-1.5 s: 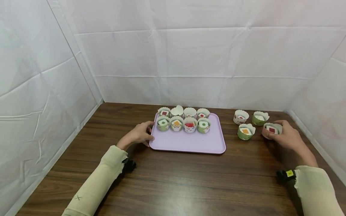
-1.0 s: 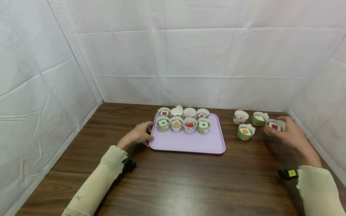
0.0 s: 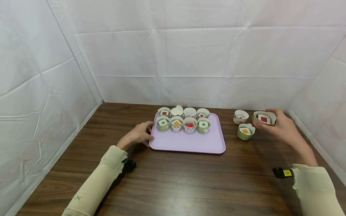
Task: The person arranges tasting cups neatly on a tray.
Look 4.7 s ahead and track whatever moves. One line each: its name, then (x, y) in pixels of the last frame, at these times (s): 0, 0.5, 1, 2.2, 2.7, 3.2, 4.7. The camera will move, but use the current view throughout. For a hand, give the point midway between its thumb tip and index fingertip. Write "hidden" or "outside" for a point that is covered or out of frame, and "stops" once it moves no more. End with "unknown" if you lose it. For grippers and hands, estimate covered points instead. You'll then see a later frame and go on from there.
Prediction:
pink paper cup with dark red square sample: (264, 120) (256, 119) (243, 119) (212, 121) (198, 123) (184, 124) (162, 135)
right hand: (259, 115) (251, 115) (238, 116) (210, 119) (196, 122) (180, 122) (160, 132)

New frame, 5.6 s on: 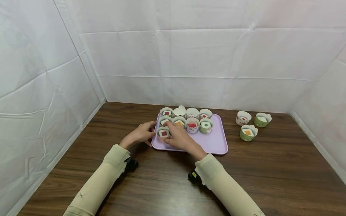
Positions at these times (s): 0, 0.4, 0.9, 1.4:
right hand: (165, 132) (167, 132) (179, 129) (193, 127)

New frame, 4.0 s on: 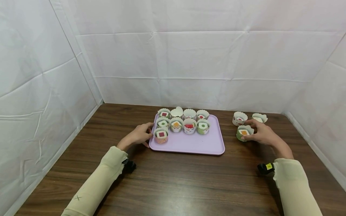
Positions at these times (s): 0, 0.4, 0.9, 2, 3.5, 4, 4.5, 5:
green paper cup with orange square sample: (244, 133) (245, 133) (245, 133) (244, 128) (223, 126) (211, 126) (201, 126) (185, 130)
right hand: (241, 129) (241, 129) (242, 129) (239, 124) (220, 124) (208, 124) (199, 124) (184, 129)

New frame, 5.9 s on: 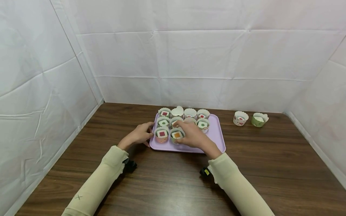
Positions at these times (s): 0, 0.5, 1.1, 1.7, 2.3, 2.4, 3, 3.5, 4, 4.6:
right hand: (176, 133) (176, 134) (176, 133) (180, 129) (196, 121) (200, 119) (227, 113) (235, 114) (237, 117) (237, 122)

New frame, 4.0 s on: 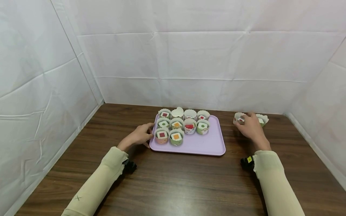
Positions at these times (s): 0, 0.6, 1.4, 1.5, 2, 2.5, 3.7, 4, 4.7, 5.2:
white patterned paper cup with red dot sample: (240, 119) (240, 120) (240, 123) (240, 123) (238, 120) (236, 118) (215, 122) (210, 124) (197, 133) (193, 137)
right hand: (237, 118) (237, 123) (237, 121) (237, 119) (236, 117) (234, 116) (213, 120) (208, 122) (195, 132) (192, 135)

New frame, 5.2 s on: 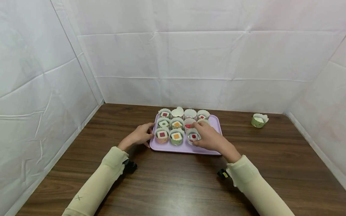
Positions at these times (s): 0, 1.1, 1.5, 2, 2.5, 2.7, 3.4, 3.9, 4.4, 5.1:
right hand: (192, 135) (192, 133) (192, 133) (191, 134) (193, 131) (193, 130) (211, 116) (234, 111) (254, 116) (255, 121)

